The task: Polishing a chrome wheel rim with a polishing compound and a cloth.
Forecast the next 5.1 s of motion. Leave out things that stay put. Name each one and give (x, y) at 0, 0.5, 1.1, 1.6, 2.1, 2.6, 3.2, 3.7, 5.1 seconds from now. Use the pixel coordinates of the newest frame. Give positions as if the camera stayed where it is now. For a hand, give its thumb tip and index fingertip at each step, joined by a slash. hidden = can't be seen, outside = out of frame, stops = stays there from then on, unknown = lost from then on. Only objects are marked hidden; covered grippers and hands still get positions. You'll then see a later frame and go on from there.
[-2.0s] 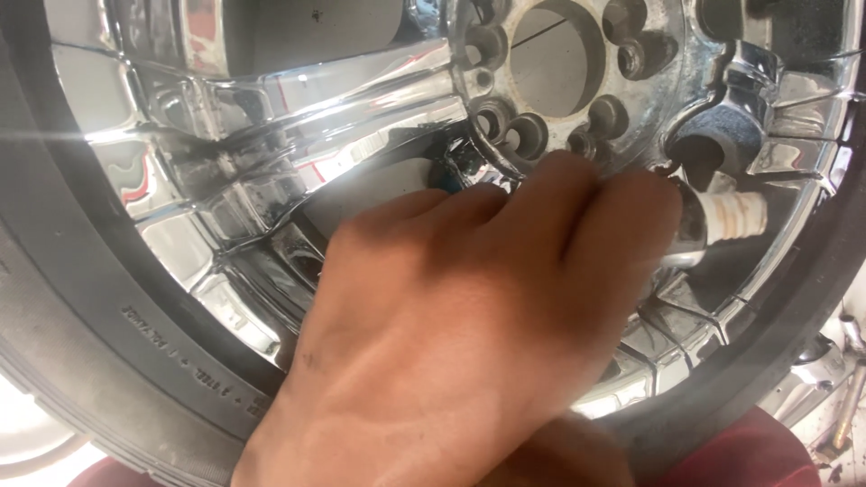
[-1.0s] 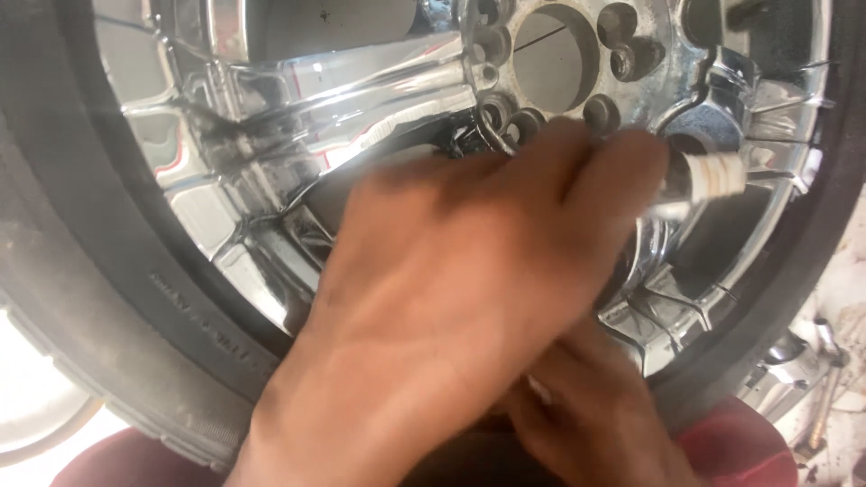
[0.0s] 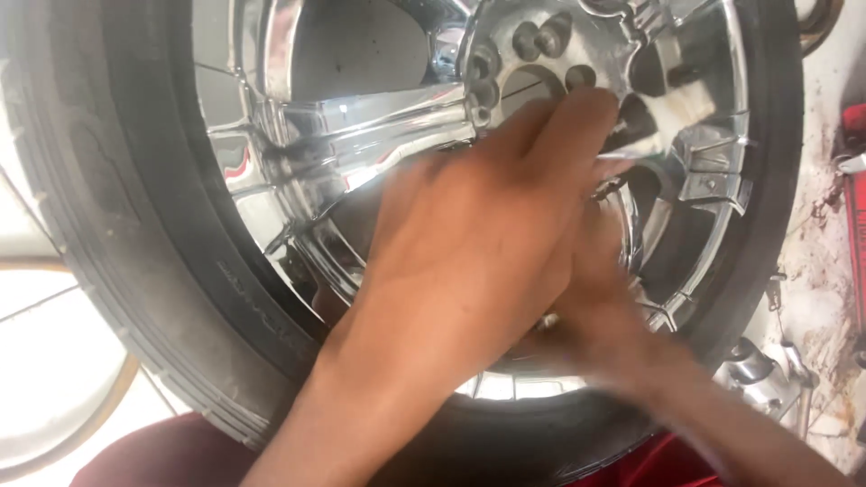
green and silver polish tube: (575, 169) (546, 156) (564, 153) (568, 170) (574, 176) (580, 170) (556, 128) (551, 129) (549, 108)
small beige cloth: (545, 322) (481, 313) (515, 259) (561, 229) (547, 268) (534, 263) hidden hidden (548, 210)
left hand: (554, 168)/(589, 113) (610, 137)/(583, 97) (632, 92)/(591, 76) (642, 85)/(596, 64) (634, 105)/(585, 99) (651, 97)/(600, 82) (622, 85)/(580, 63) (619, 78)/(597, 35) (632, 51)/(588, 8)
right hand: (504, 287)/(500, 221) (465, 322)/(474, 287) (493, 282)/(509, 272) (555, 236)/(583, 196) (534, 254)/(588, 191) (540, 239)/(571, 188) (465, 321)/(461, 318) (495, 321)/(458, 315) (561, 234)/(540, 229)

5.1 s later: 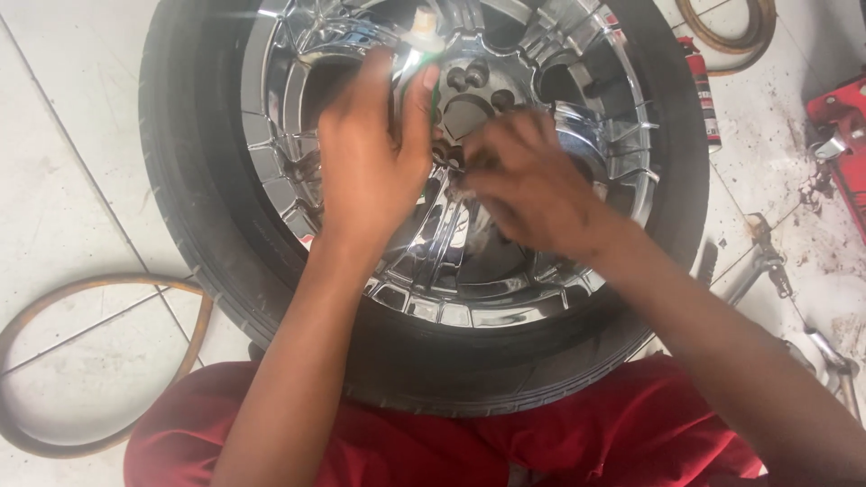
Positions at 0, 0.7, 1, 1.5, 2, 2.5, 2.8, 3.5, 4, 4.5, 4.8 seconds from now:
green and silver polish tube: (406, 106) (401, 104) (392, 88) (381, 94) (385, 104) (381, 106) (383, 103) (392, 107) stops
small beige cloth: (467, 189) (448, 231) (497, 182) (454, 184) (421, 265) (427, 271) (434, 265) (457, 268) (458, 262) (449, 265) (458, 269)
left hand: (430, 70)/(407, 58) (423, 75)/(410, 60) (417, 65)/(396, 47) (401, 67)/(391, 47) (404, 81)/(399, 69) (402, 77)/(396, 73) (404, 77)/(394, 74) (408, 93)/(408, 77) (406, 99)/(407, 75) (407, 117)/(405, 80) (405, 117)/(406, 80)
right hand: (486, 208)/(460, 199) (464, 238)/(447, 225) (514, 144)/(529, 129) (448, 220)/(446, 188) (449, 302)/(418, 295) (460, 307)/(429, 300) (460, 292)/(439, 288) (463, 303)/(463, 297) (448, 295)/(439, 215) (440, 296)/(417, 211) (460, 302)/(421, 221)

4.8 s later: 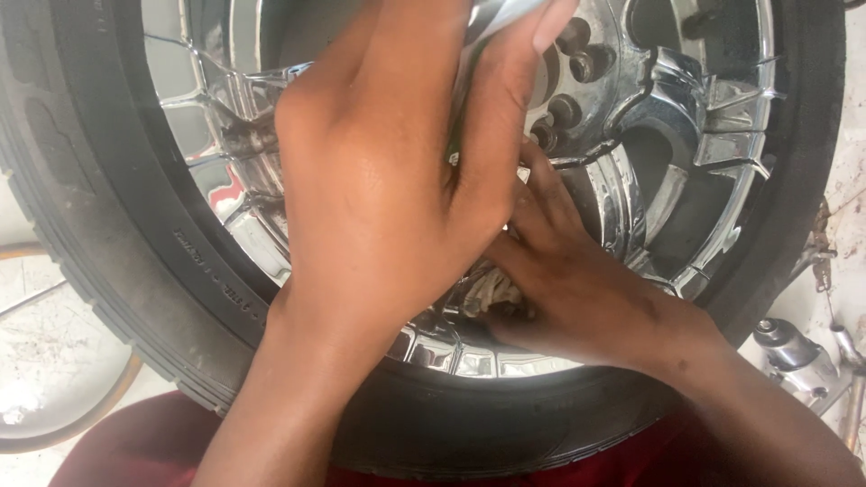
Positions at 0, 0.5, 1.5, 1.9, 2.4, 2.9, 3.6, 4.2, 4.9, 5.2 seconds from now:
green and silver polish tube: (470, 61) (477, 58) (461, 76) (458, 67) (448, 59) (479, 42) (524, 56) (673, 285) (676, 305) (665, 286)
small beige cloth: (492, 291) (499, 262) (500, 296) (475, 279) (427, 241) (414, 239) (510, 333) (669, 328) (730, 380) (744, 371)
left hand: (478, 82)/outside (482, 82)/(505, 3) (493, 64)/(500, 14) (487, 41)/(490, 15) outside outside outside (754, 290)/(742, 246) (697, 319)/(720, 274) (698, 299)/(697, 266)
right hand: (487, 332)/(449, 215) (480, 282)/(459, 203) (468, 264)/(480, 131) (437, 287)/(437, 170) (424, 177)/(449, 82) (376, 257)/(431, 135) (539, 311)/(489, 252) (722, 274)/(722, 231) (737, 341)/(838, 298) (773, 321)/(846, 279)

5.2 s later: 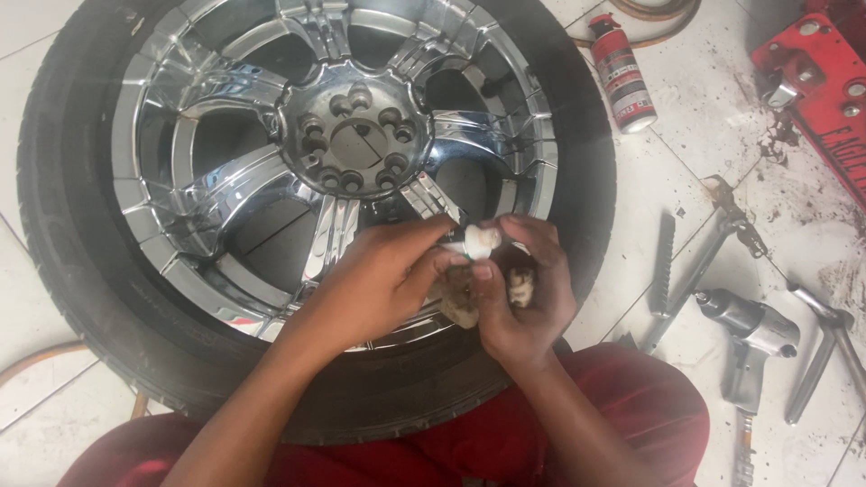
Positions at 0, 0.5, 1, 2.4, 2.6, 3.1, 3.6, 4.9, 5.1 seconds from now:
green and silver polish tube: (430, 257) (418, 246) (417, 249) (269, 152) (276, 158) (258, 159) (257, 154) (264, 157) (254, 155)
small beige cloth: (476, 294) (460, 286) (458, 289) (479, 298) (486, 281) (503, 239) (520, 196) hidden hidden
left hand: (450, 259)/(452, 240) (440, 243)/(447, 212) (434, 247)/(444, 216) (267, 128)/(279, 113) (276, 135)/(285, 117) (260, 138)/(253, 111) (263, 143)/(251, 121) (282, 152)/(249, 120) (269, 154)/(238, 126)
right hand: (483, 258)/(509, 220) (473, 244)/(499, 202) (467, 250)/(488, 212) (462, 258)/(465, 214) (408, 294)/(407, 222) (442, 262)/(382, 218) (469, 245)/(397, 227) (474, 217)/(411, 210) (476, 263)/(418, 269)

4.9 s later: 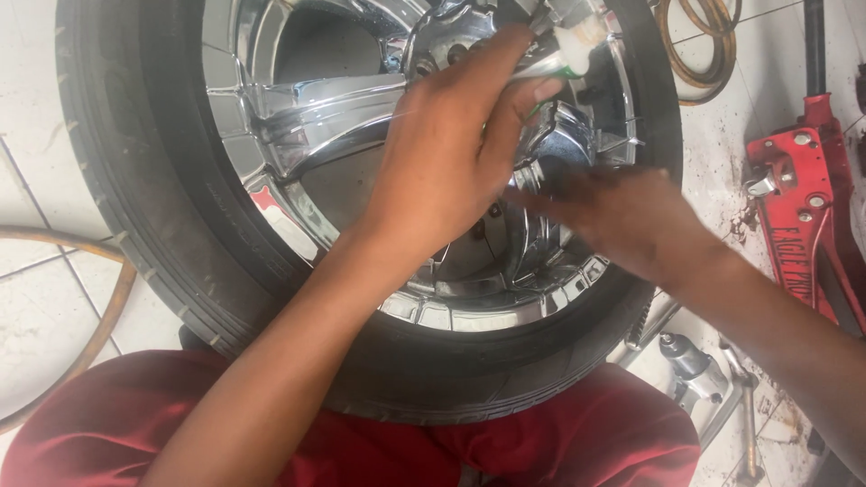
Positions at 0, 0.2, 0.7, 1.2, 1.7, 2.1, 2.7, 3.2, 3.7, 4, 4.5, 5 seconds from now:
green and silver polish tube: (514, 84) (512, 78) (521, 104) (529, 111) (532, 101) (536, 125) (547, 127) (528, 112) stops
small beige cloth: hidden hidden hidden hidden hidden hidden (546, 187) (528, 194) (526, 266) (525, 205) (519, 255) (522, 251)
left hand: (540, 87)/(532, 35) (526, 83)/(526, 37) (538, 112)/(538, 52) (562, 106)/(547, 58) (567, 99)/(553, 64) (572, 103)/(547, 83) (584, 91)/(555, 89) (559, 77)/(536, 78) (565, 75)/(541, 72) (568, 83)/(536, 70) stops
right hand: (589, 218)/(512, 192) (572, 263)/(503, 254) (575, 282)/(506, 263) (574, 234)/(523, 205) (575, 262)/(503, 249) (569, 272)/(517, 263) (544, 227)/(535, 160) (527, 264)/(533, 255) (535, 274)/(527, 259) (539, 239)/(519, 202) (521, 256)/(515, 232) (531, 261)/(517, 236)

